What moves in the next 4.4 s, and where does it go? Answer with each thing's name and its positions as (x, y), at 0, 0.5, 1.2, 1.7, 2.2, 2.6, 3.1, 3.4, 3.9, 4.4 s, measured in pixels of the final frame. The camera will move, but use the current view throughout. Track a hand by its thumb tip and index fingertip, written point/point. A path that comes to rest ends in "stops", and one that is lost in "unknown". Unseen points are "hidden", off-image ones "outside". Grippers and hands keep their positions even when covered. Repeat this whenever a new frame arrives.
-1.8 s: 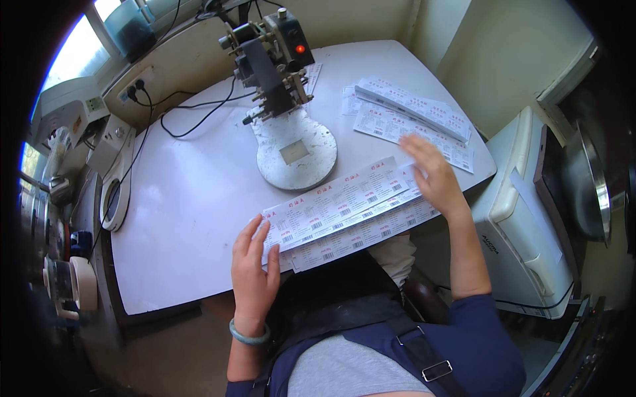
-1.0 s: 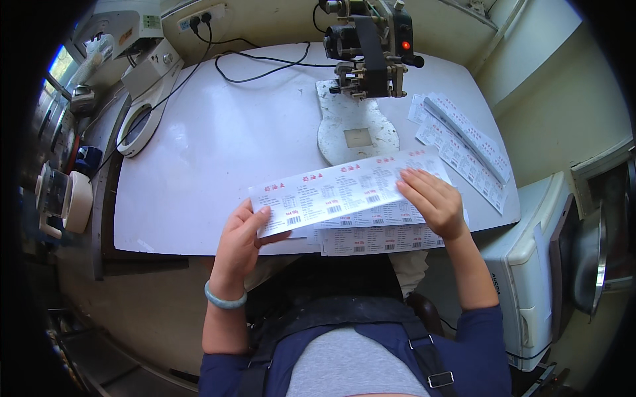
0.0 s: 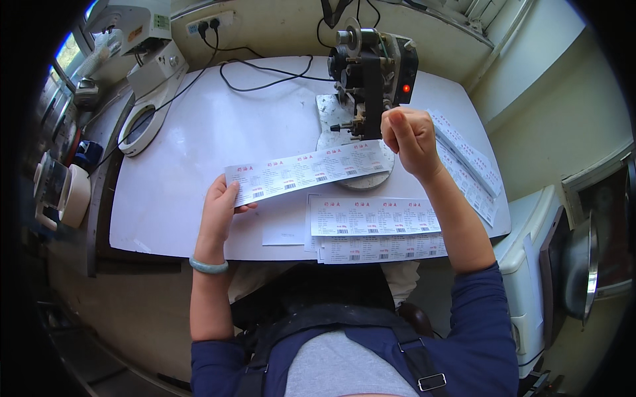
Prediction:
hand-lever stamping machine head: (370, 79) (375, 100) (376, 98) (374, 89) (369, 73) (369, 74) (371, 86) (370, 79) (366, 66) (366, 66)
printed label strip: (306, 171) (324, 168) (355, 163) (374, 155) (383, 154) (401, 159) (401, 156) (401, 156) (402, 156) (458, 168)
left hand: (234, 179)/(244, 176) (255, 173)/(265, 170) (287, 163)/(295, 162) (317, 163)/(303, 147) (341, 197)/(333, 165) (374, 204)/(361, 169) (359, 207)/(349, 172) (360, 208)/(350, 175) (356, 205)/(347, 173) (330, 225)/(327, 186)
right hand: (390, 119)/(398, 153) (362, 178)/(381, 185) (365, 181)/(383, 187) (374, 162)/(388, 174) (399, 105)/(400, 136) (395, 111)/(399, 139) (374, 162)/(389, 170) (389, 137)/(396, 150) (417, 175)/(403, 153) (454, 189)/(453, 171)

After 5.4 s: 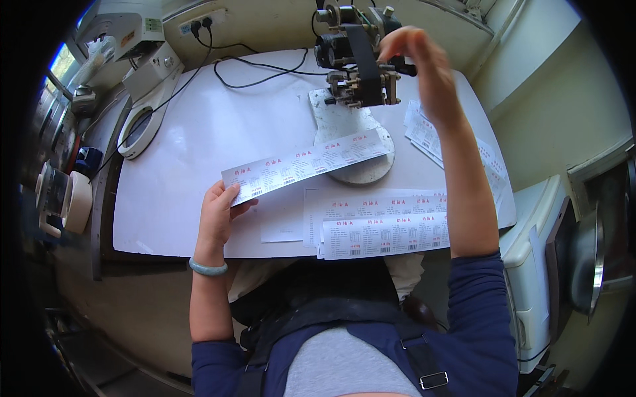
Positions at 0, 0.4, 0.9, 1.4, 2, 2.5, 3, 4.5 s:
hand-lever stamping machine head: (360, 58) (372, 95) (365, 73) (365, 70) (365, 66) (372, 91) (366, 68) (367, 71)
printed label strip: (306, 164) (298, 171) (321, 162) (332, 155) (353, 151) (380, 153) (387, 151) (455, 161)
left hand: (236, 184)/(246, 181) (231, 187)/(242, 183) (251, 178)/(262, 174) (267, 168)/(277, 166) (293, 159)/(299, 155) (318, 160)/(296, 139) (336, 186)/(339, 163) (337, 177)/(339, 177)
right hand: (421, 41)/(404, 64) (363, 181)/(383, 180) (386, 122)/(396, 145) (396, 105)/(402, 133) (396, 97)/(400, 127) (369, 169)/(387, 174) (401, 98)/(406, 129) (390, 116)/(397, 140)

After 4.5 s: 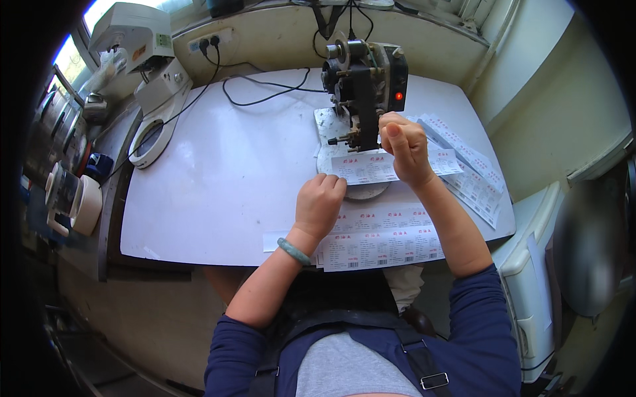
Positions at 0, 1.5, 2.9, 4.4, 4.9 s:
hand-lever stamping machine head: (364, 90) (362, 80) (372, 116) (361, 90) (369, 111)
printed label strip: (390, 247) (396, 248) (301, 190) (326, 179) (353, 176)
left hand: (337, 191)/(338, 192) (300, 247)/(300, 223) (242, 193)/(245, 190) (273, 182)/(274, 181) (299, 178)/(296, 176)
right hand: (382, 132)/(391, 155) (395, 280)/(389, 246) (361, 182)/(384, 190) (381, 137)/(396, 163) (362, 187)/(383, 194)

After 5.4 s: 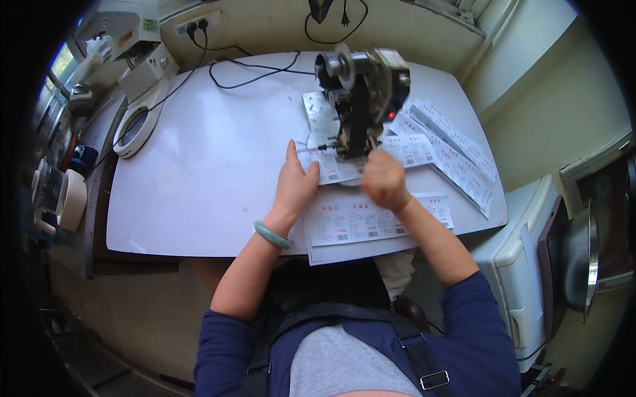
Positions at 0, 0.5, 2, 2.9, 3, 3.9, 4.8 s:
hand-lever stamping machine head: (363, 97) (358, 70) (355, 62) (355, 62) (355, 62) (361, 82) (358, 72)
printed label strip: (368, 159) (372, 155) (492, 127) (446, 152) stops
printed label strip: (381, 218) (381, 218) (381, 218) (372, 222) (370, 222) (299, 172) (323, 161)
left hand: (316, 162)/(292, 143) (352, 206)/(341, 170) (309, 238)/(306, 202) (300, 220)/(306, 211) (301, 220)/(304, 208) (230, 187)/(236, 183) (261, 172)/(268, 168)
right hand: (361, 164)/(378, 174) (384, 103)/(391, 138) (508, 150)/(510, 126) (377, 241)/(370, 228) (372, 243)/(364, 231) (370, 149)/(391, 162) (388, 109)/(394, 135)

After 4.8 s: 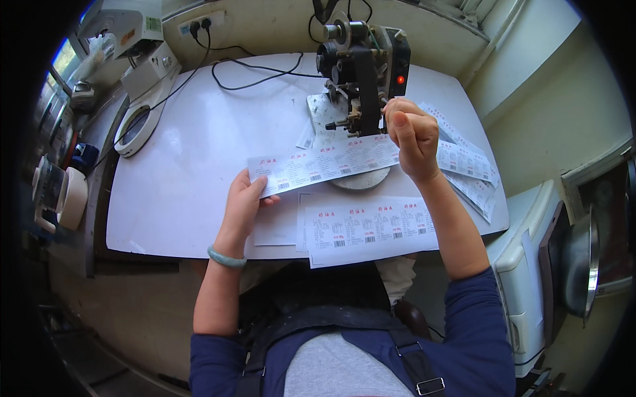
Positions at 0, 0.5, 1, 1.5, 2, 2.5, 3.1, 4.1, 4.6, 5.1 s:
hand-lever stamping machine head: (363, 74) (365, 83) (371, 99) (362, 72) (368, 89) (362, 66) (362, 66) (362, 66) (356, 65) (353, 66)
printed label strip: (326, 164) (353, 163) (376, 157) (386, 154) (403, 155) (403, 155) (474, 137) (441, 146) stops
wide printed label sheet: (378, 228) (378, 228) (378, 228) (378, 228) (378, 228) (378, 228) (378, 228) (326, 218) (288, 199) (292, 185)
left hand: (263, 174)/(270, 170) (293, 169)/(296, 166) (322, 167)/(295, 147) (360, 210)/(346, 171) (340, 233)/(328, 190) (318, 262)/(308, 222) (316, 258)/(315, 222) (257, 223)/(265, 212) (217, 209)/(219, 196) (226, 198)/(231, 191)
right hand: (392, 113)/(398, 139) (384, 148)/(393, 163) (364, 182)/(377, 186) (390, 113)/(394, 135) (373, 159)/(383, 168) (427, 99)/(427, 80) (466, 151)/(462, 130) (444, 208)/(434, 184) (391, 58)/(387, 93) (368, 42)/(391, 85)

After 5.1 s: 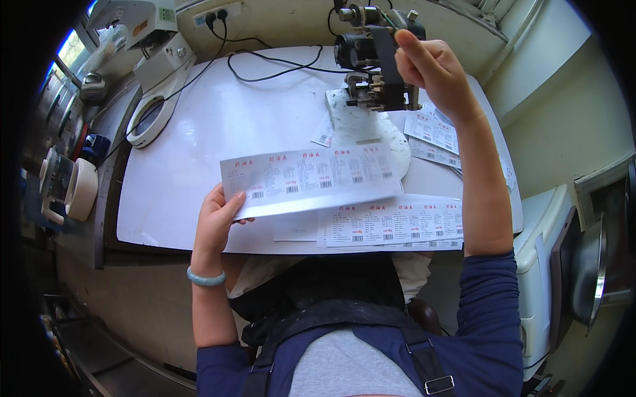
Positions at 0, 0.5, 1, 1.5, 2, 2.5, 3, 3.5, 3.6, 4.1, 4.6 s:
wide printed label sheet: (311, 180) (301, 161) (310, 160) (337, 162) (334, 158) (331, 154) (331, 154) (331, 154) (331, 154) (327, 151) (312, 145)
printed label strip: (323, 132) (323, 132) (323, 132) (323, 132) (364, 84) (369, 85) (369, 85) (390, 95) (393, 93) (383, 91) (374, 89)
left hand: (243, 191)/(249, 184) (232, 170)/(235, 166) (238, 165)/(239, 162) (341, 204)/(362, 167) (356, 200)/(375, 173) (385, 175)/(395, 159) (397, 185)/(406, 166) (314, 110)/(312, 118) (318, 109)/(315, 120) (315, 100)/(314, 113) (289, 102)/(294, 112)
right hand: (399, 39)/(418, 83) (372, 40)/(399, 85) (366, 27)/(377, 76) (387, 69)/(392, 71) (359, 71)/(368, 73) (362, 77)/(372, 77) (361, 75)/(370, 77) (379, 110)/(376, 117) (377, 114)/(373, 117) (365, 119)/(366, 119) (363, 113)/(352, 96)

